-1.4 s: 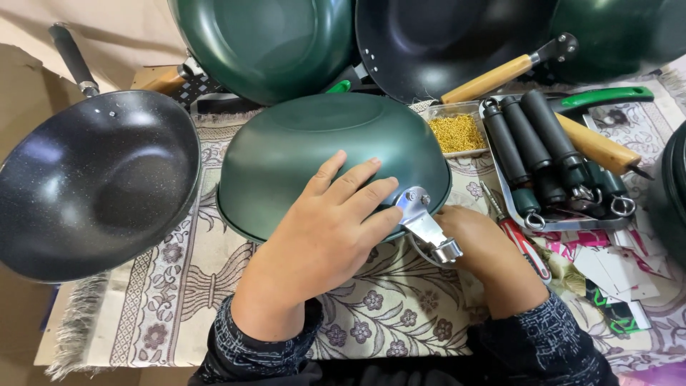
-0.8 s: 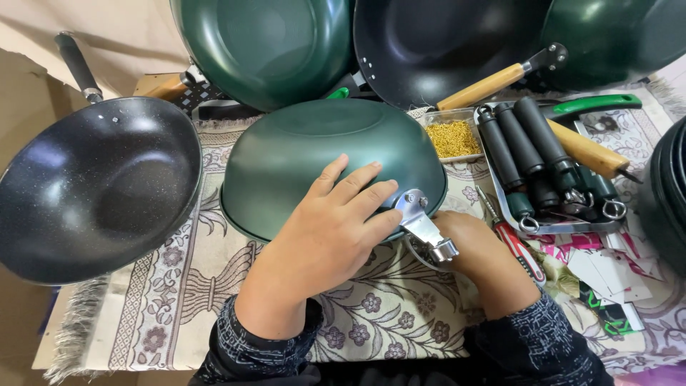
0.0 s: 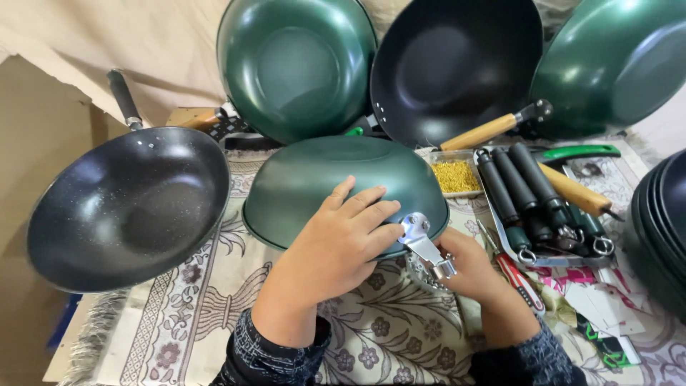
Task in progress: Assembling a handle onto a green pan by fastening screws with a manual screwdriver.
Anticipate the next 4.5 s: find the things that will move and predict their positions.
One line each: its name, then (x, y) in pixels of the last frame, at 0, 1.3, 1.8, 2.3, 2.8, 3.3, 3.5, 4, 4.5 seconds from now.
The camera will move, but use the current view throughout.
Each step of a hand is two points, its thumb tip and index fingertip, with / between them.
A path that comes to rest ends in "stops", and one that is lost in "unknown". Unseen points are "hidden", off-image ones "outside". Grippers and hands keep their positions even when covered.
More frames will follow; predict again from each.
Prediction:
left hand: (364, 248)/(397, 230) (377, 259)/(387, 232) (379, 254)/(390, 233) (381, 257)/(392, 233) (384, 262)/(392, 240) (369, 256)/(390, 238) (372, 254)/(396, 237) (384, 299)/(372, 275) (391, 244)/(382, 230)
right hand: (423, 259)/(427, 256) (402, 238)/(387, 245) (424, 255)/(414, 252) (431, 268)/(423, 257) (398, 248)/(392, 226) (400, 252)/(392, 223) (400, 246)/(394, 229) (399, 244)/(400, 238) (401, 242)/(397, 260)

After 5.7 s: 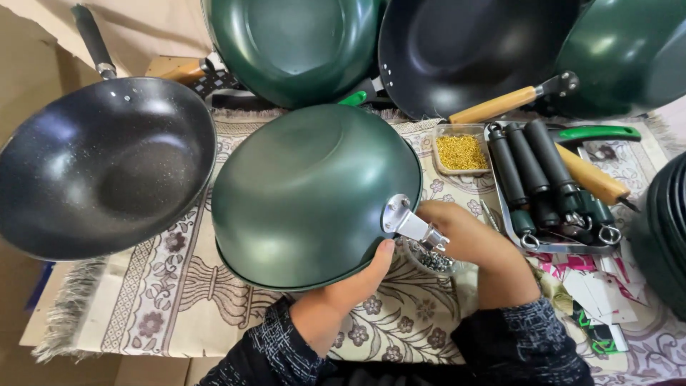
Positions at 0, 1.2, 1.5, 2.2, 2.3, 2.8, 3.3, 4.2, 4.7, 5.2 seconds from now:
right hand: (411, 238)/(408, 228) (427, 236)/(426, 235) (438, 230)/(435, 230) (434, 234)/(435, 238) (436, 232)/(431, 233) (435, 233)/(425, 231) (432, 238)/(424, 236) (429, 236)/(422, 235) (432, 238)/(427, 235) (427, 236)/(421, 235)

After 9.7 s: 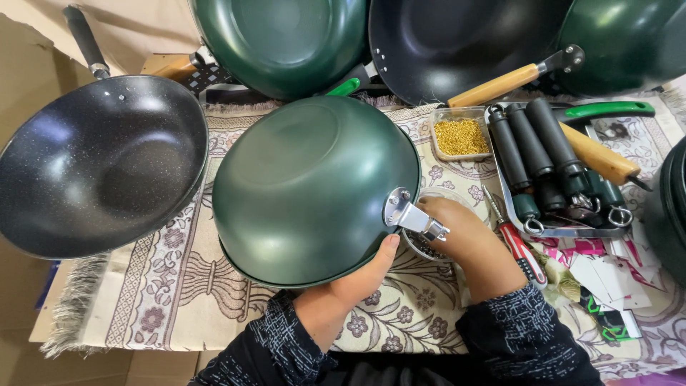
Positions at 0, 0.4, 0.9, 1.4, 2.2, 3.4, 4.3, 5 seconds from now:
right hand: (415, 224)/(412, 223) (426, 221)/(417, 211) (430, 199)/(423, 195) (435, 192)/(424, 189) (434, 191)/(424, 189) (417, 198)/(422, 194) (423, 199)/(420, 195) (414, 203)/(421, 199)

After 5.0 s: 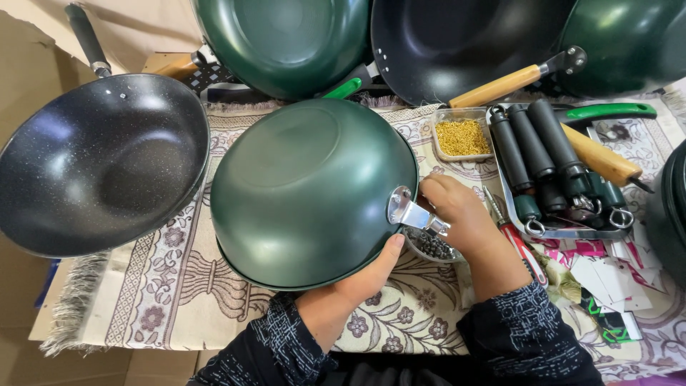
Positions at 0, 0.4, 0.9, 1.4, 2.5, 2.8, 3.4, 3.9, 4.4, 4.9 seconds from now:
right hand: (415, 203)/(422, 199) (426, 195)/(425, 194) (434, 236)/(427, 214) (417, 237)/(416, 220) (415, 228)/(417, 222) (418, 224)/(418, 221) (414, 224)/(415, 216) (416, 229)/(419, 217) (422, 219)/(421, 221) (420, 217)/(416, 221)

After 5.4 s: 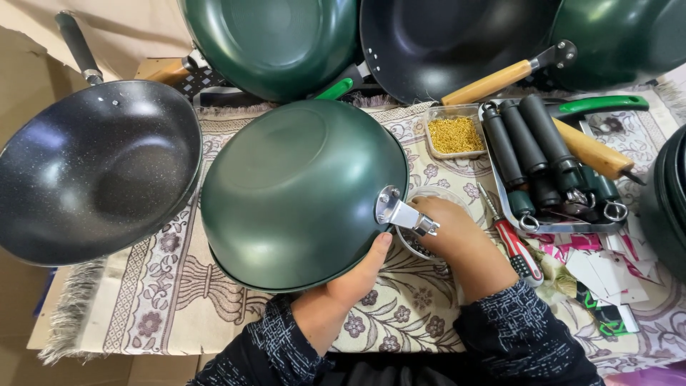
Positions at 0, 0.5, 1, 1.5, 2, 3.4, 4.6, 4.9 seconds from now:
right hand: (418, 219)/(413, 221) (416, 220)/(411, 214) (415, 213)/(420, 204) (412, 217)/(419, 207) (404, 216)/(400, 204) (427, 212)/(410, 198) (440, 183)/(434, 185) (420, 197)/(412, 206)

